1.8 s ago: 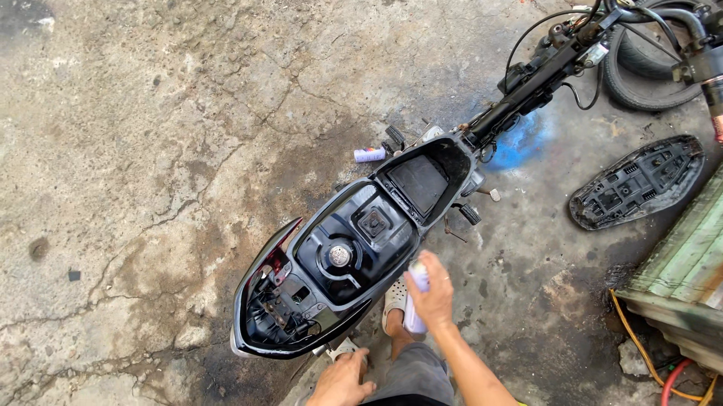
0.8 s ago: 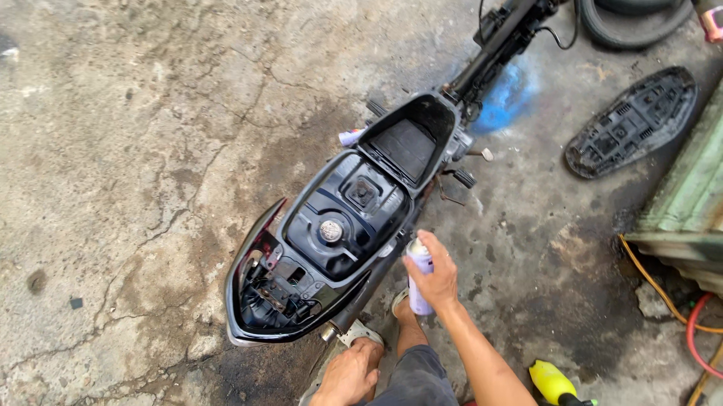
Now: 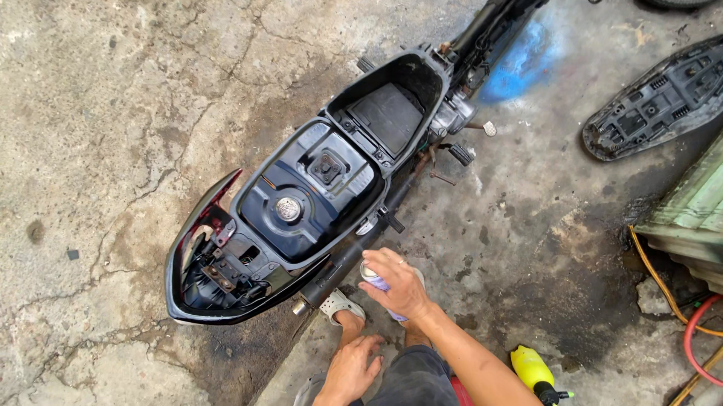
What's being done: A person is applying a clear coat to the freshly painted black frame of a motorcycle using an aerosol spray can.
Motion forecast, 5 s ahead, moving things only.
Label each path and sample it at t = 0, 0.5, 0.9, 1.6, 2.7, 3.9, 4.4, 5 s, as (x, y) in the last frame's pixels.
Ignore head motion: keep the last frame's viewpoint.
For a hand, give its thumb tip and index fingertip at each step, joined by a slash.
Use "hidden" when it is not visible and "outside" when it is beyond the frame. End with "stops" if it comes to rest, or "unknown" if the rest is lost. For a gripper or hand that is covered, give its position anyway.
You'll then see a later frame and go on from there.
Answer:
lavender aerosol spray can: (384, 291) (388, 283) (375, 301) (351, 323) (289, 350) (229, 303) (235, 269) (214, 298)
left hand: (378, 358)/(382, 342) (358, 325)/(363, 320) (356, 344)/(360, 336) (322, 362)/(327, 352) (263, 380)/(269, 371) (239, 384)/(244, 376) (257, 362)/(260, 350) (269, 357)/(275, 347)
right hand: (361, 284)/(366, 263) (366, 277)/(373, 258) (353, 289)/(359, 261) (333, 301)/(340, 271) (262, 339)/(238, 307) (199, 290)/(191, 255) (217, 232)/(234, 205) (187, 273)/(184, 242)

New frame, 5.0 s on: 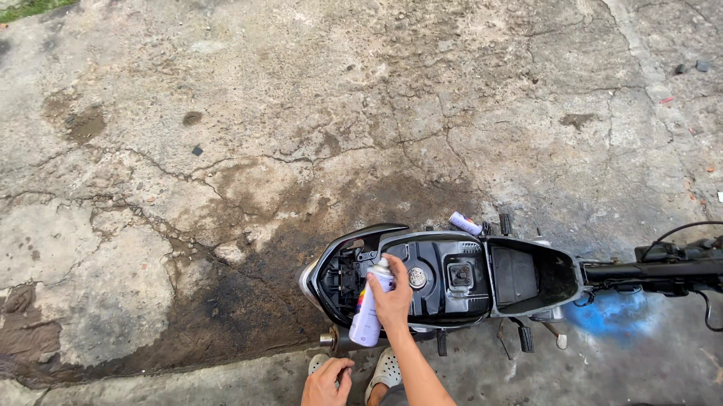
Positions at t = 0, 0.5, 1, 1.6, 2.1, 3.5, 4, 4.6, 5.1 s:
lavender aerosol spray can: (372, 304) (372, 312) (377, 313) (403, 326) (406, 324) outside outside outside outside
left hand: (347, 369)/(353, 365) (340, 377)/(346, 370) (337, 378)/(344, 371) (346, 383)/(351, 376) (339, 391)/(344, 383) outside outside outside (397, 386)/(404, 383)
right hand: (370, 276)/(384, 257) (351, 291)/(361, 271) (358, 297)/(362, 267) (372, 323)/(365, 292) (374, 323)/(363, 290) (356, 403)/(374, 394) (397, 405)/outside (424, 397)/(450, 405) (478, 383)/(509, 384)

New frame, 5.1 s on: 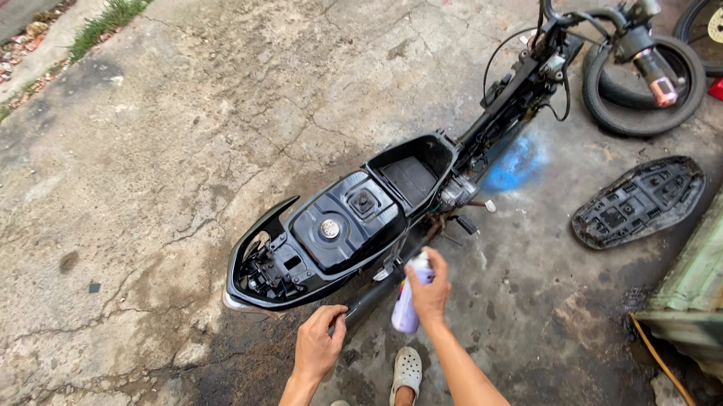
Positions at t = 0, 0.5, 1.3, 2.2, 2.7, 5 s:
lavender aerosol spray can: (411, 295) (395, 247) (371, 229) (478, 252) (547, 239) (706, 361)
left hand: (341, 317)/(346, 310) (346, 330)/(352, 325) (344, 279)/(349, 275) (471, 269)/(448, 259) (567, 264)/(536, 259) outside
right hand: (408, 268)/(427, 249) (383, 221)/(394, 200) (344, 214)/(343, 191) (450, 238)/(444, 217) (541, 214)/(532, 201) (692, 324)/(658, 292)

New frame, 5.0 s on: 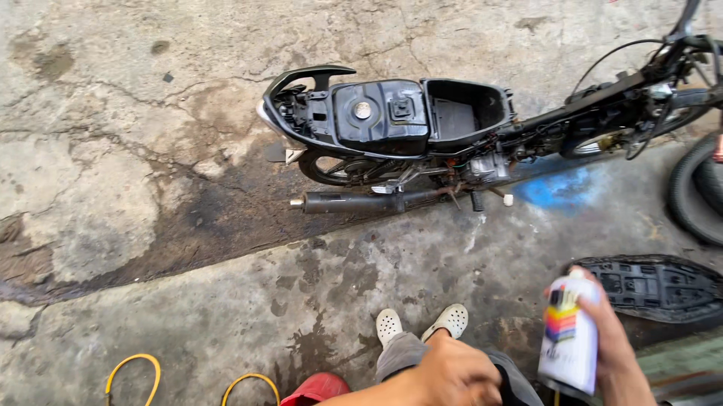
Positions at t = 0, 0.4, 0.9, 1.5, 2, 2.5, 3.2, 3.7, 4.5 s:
lavender aerosol spray can: (571, 333) (598, 313) outside outside outside outside outside outside outside
black motorcycle handlebar: (680, 43) (680, 43) (680, 43) (680, 43) (677, 35) (660, 46) outside (687, 30) (628, 73)
left hand: (501, 383)/(492, 390) (432, 316)/(427, 331) (549, 269)/(535, 283) outside/(720, 201) outside/(699, 138) (720, 130)/(696, 137) outside outside (628, 165)/(623, 157)
right hand: (580, 299)/(577, 275) (619, 278)/(621, 256) outside outside outside outside outside outside outside

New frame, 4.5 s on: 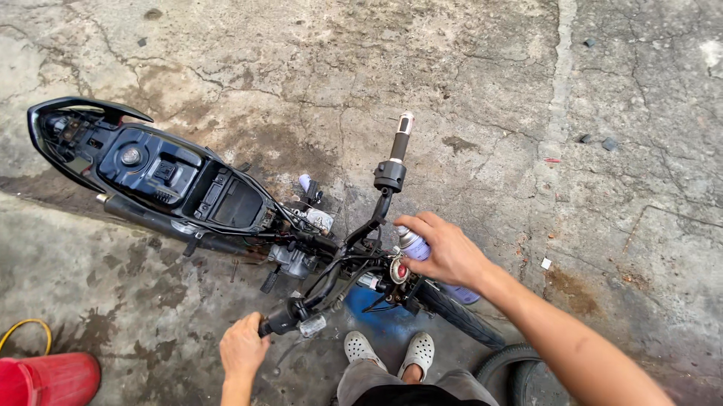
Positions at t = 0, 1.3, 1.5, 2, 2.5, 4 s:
lavender aerosol spray can: (435, 265) (378, 268) (376, 269) (377, 321) (386, 316) (401, 309)
left hand: (262, 336)/(257, 326) (267, 341)/(261, 328) (269, 343)/(261, 330) (269, 342)/(261, 332) (267, 340)/(259, 331) (273, 351)/(266, 346)
right hand: (402, 263)/(395, 225) (362, 275)/(370, 246) (358, 274)/(370, 244) (352, 312)/(359, 276) (361, 305)/(375, 273) (374, 312)/(365, 279)

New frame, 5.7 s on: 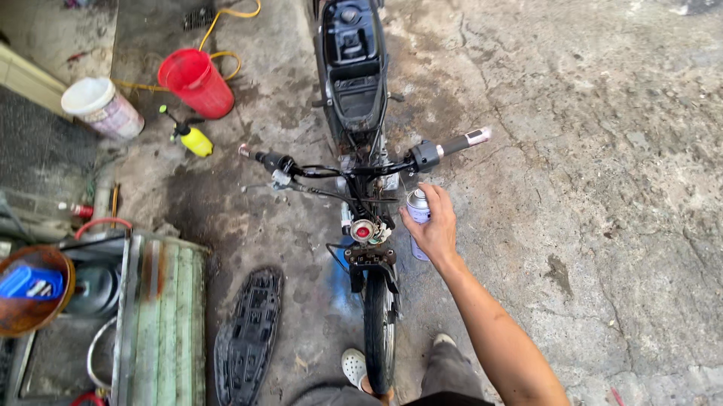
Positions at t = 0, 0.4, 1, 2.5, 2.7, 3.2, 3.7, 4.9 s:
lavender aerosol spray can: (420, 222) (400, 226) (421, 232) (443, 268) (430, 274) (417, 275) (425, 282) (428, 276)
right hand: (402, 210)/(419, 184) (391, 237)/(384, 214) (396, 236)/(382, 211) (431, 275)/(426, 256) (421, 283)/(415, 266) (411, 284)/(408, 271) (421, 292)/(413, 279) (422, 287)/(418, 273)

